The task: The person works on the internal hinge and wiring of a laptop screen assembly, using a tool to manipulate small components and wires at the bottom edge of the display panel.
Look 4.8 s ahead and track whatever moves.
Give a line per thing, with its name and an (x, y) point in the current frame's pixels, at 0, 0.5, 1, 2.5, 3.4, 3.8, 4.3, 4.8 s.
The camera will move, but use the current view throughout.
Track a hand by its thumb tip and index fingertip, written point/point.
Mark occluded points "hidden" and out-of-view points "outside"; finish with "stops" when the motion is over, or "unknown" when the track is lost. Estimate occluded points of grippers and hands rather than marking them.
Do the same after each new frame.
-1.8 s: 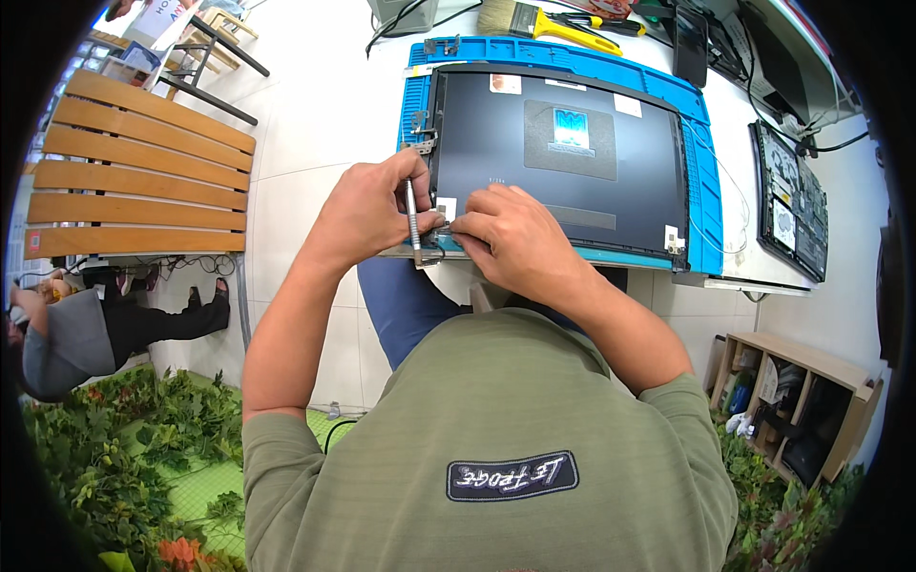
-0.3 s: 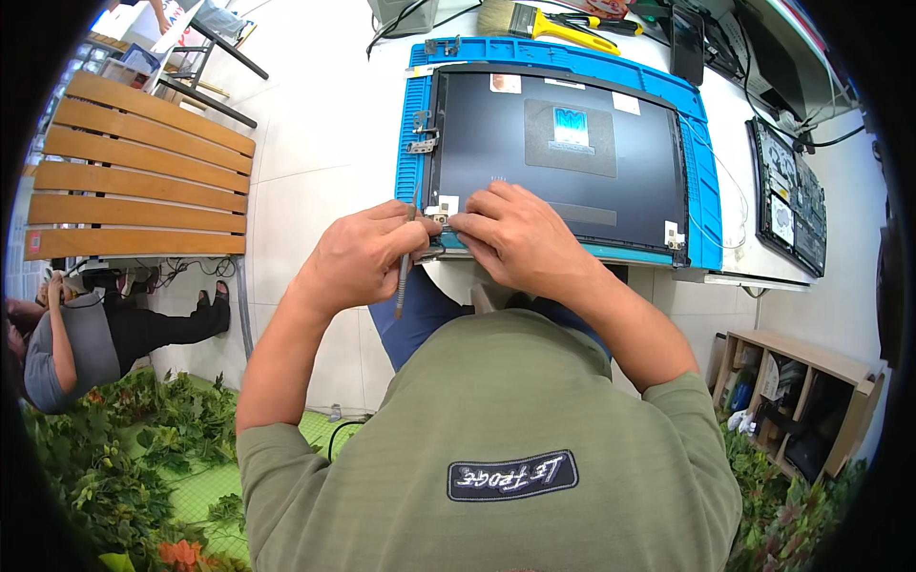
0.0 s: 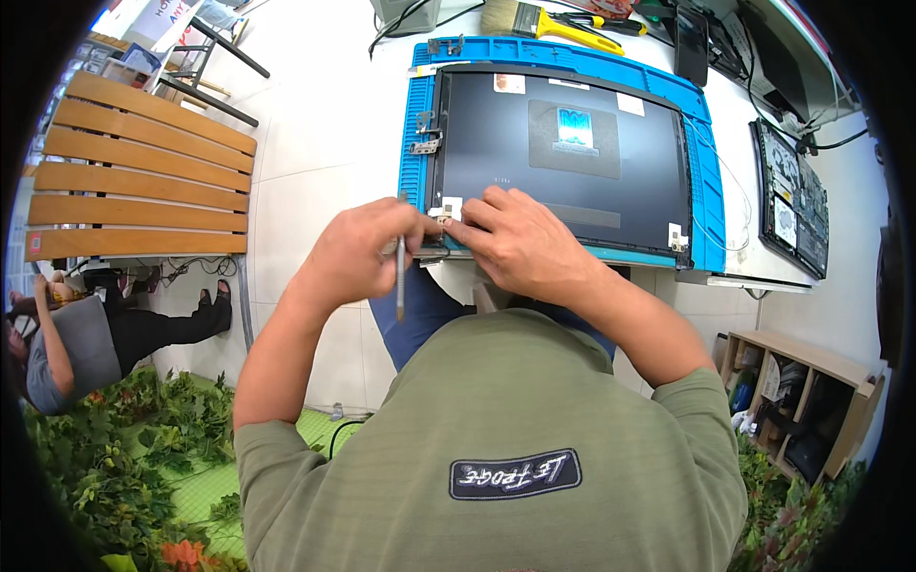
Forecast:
silver metal craft knife: (401, 260) (393, 244) (409, 257) (412, 250) (416, 264) (413, 250) (399, 263) (415, 268)
thin black display cable with silver connector: (442, 249) (443, 248) (440, 255) (461, 245) (459, 262) (456, 258) stops
left hand: (398, 244)/(402, 242) (408, 241)/(398, 242) (413, 251)/(414, 253) (408, 241)/(417, 240) (403, 247)/(415, 250) (407, 246)/(411, 246) (396, 254)/(404, 256) (406, 261)/(415, 265)
right hand: (479, 245)/(457, 229) (478, 244)/(454, 227) (463, 258)/(455, 245) (473, 242)/(457, 234) (461, 277)/(451, 232) (465, 276)/(458, 235) (464, 271)/(458, 229) (467, 268)/(453, 227)

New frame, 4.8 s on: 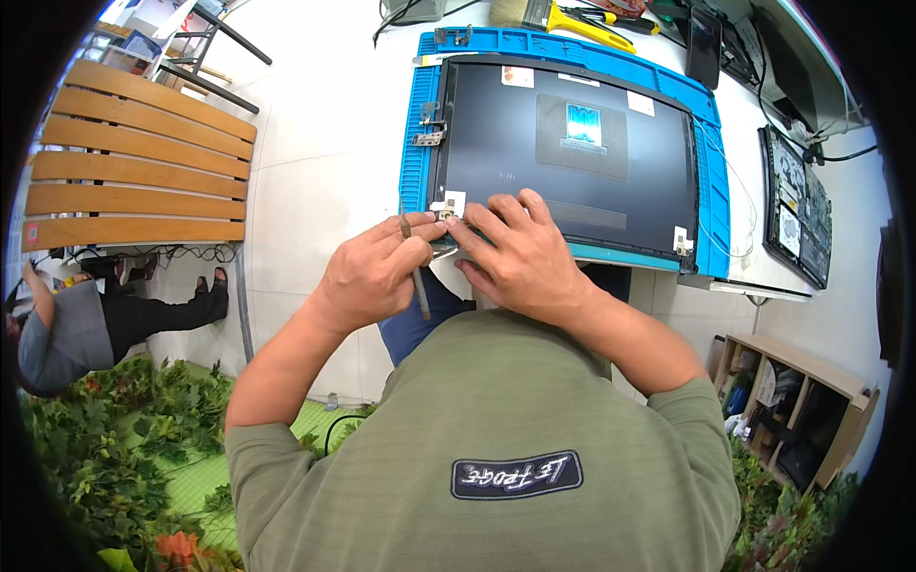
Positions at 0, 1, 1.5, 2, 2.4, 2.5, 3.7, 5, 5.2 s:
silver metal craft knife: (414, 263) (387, 243) (357, 224) (384, 247) (387, 251) (390, 258) (408, 272) (370, 226) (380, 232)
left hand: (404, 255)/(414, 260) (394, 236)/(393, 235) (400, 212)/(415, 191) (420, 241)/(420, 226) (424, 243)/(423, 229) (427, 247)/(425, 233) (435, 248)/(435, 236) (410, 223)/(411, 218) (423, 230)/(420, 224)

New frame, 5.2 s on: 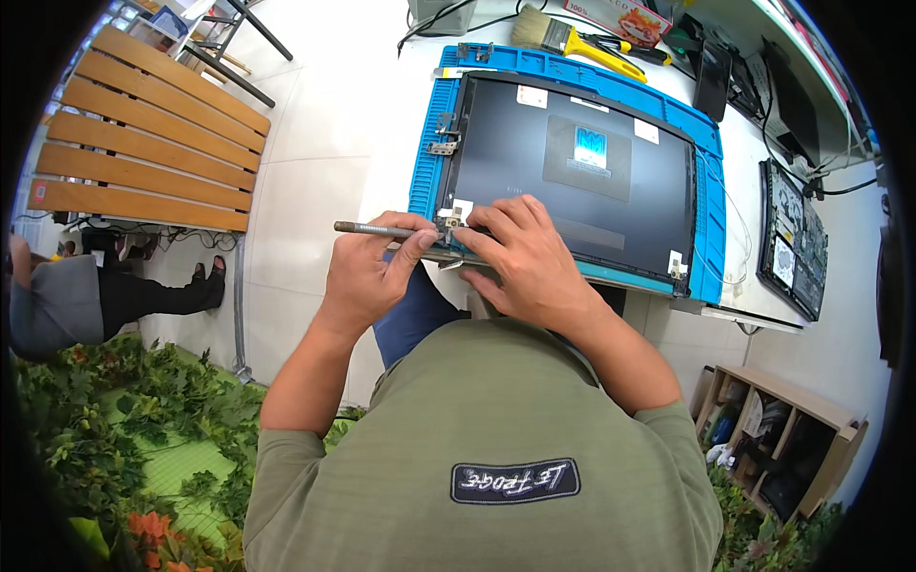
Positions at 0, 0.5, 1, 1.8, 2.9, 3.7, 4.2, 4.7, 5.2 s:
silver metal craft knife: (389, 232) (400, 239) (400, 259) (392, 247) (381, 223) (380, 235) (380, 240) (370, 230) (401, 280)
left hand: (431, 234)/(428, 229) (433, 238)/(429, 233) (432, 249)/(431, 235) (427, 243)/(432, 232) (417, 230)/(422, 222) (420, 234)/(426, 228) (421, 236)/(426, 230) (412, 225)/(418, 215) (438, 258)/(435, 241)

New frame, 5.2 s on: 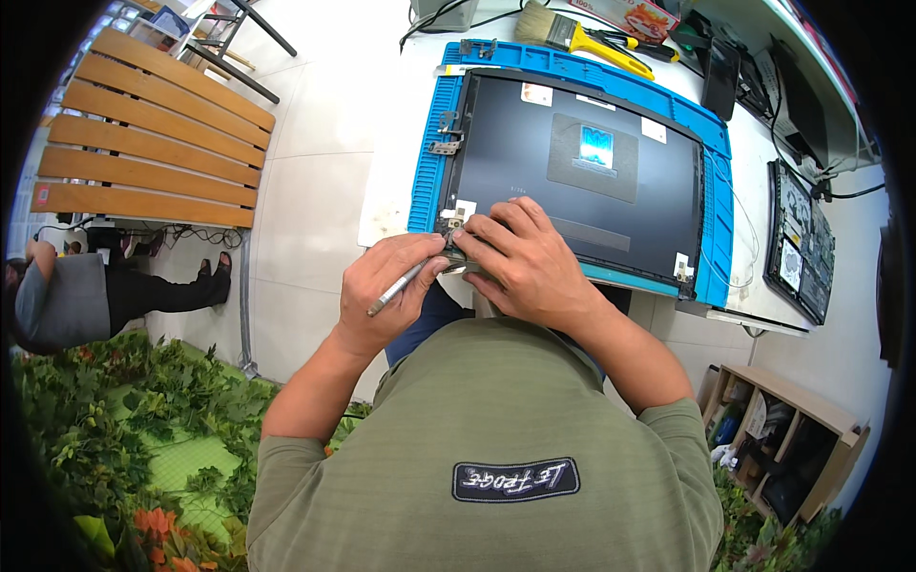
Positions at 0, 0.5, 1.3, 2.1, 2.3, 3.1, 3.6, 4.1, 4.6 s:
silver metal craft knife: (404, 282) (411, 293) (414, 281) (415, 230) (431, 193) (437, 193) (440, 184) (450, 182) (468, 187)
left hand: (440, 259)/(437, 242) (446, 267)/(443, 251) (446, 265)/(443, 250) (417, 226)/(415, 219) (436, 231)/(421, 221) (431, 240)/(414, 227) (439, 241)/(422, 224) (441, 243)/(425, 222) (455, 242)/(442, 219)
right hand: (476, 276)/(461, 236) (476, 267)/(460, 235) (472, 268)/(457, 233) (466, 272)/(458, 233) (467, 270)/(458, 233) (458, 270)/(460, 239) (465, 253)/(458, 236) (469, 249)/(462, 236) (478, 253)/(464, 233)

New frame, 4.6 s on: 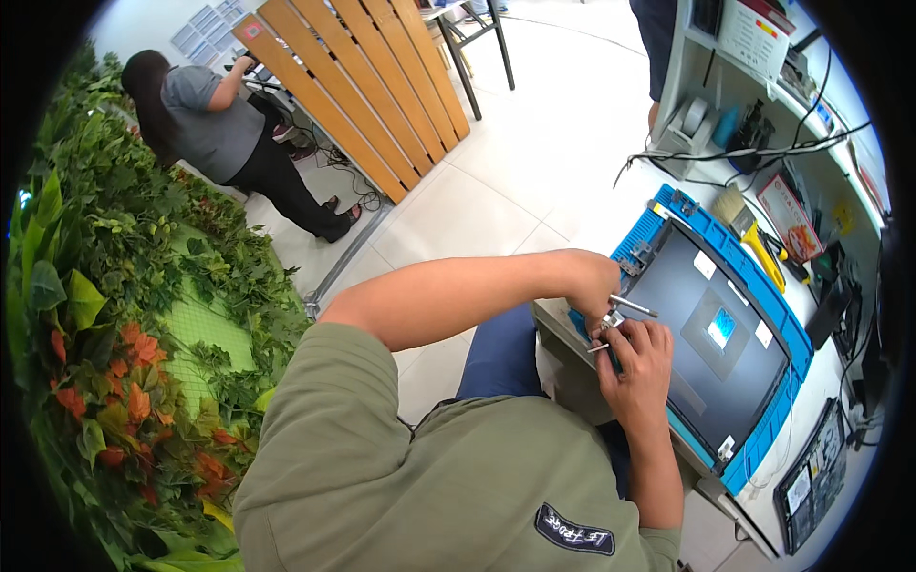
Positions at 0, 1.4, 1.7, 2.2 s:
silver metal craft knife: (625, 303) (728, 258) (770, 288) (780, 303)
left hand: (590, 337)/(590, 314) (710, 253)/(714, 251) (765, 280)/(768, 273) (587, 448)/(609, 431)
right hand: (604, 356)/(607, 335) (609, 441)/(641, 432) (655, 414)/(682, 404) (656, 425)/(681, 415)

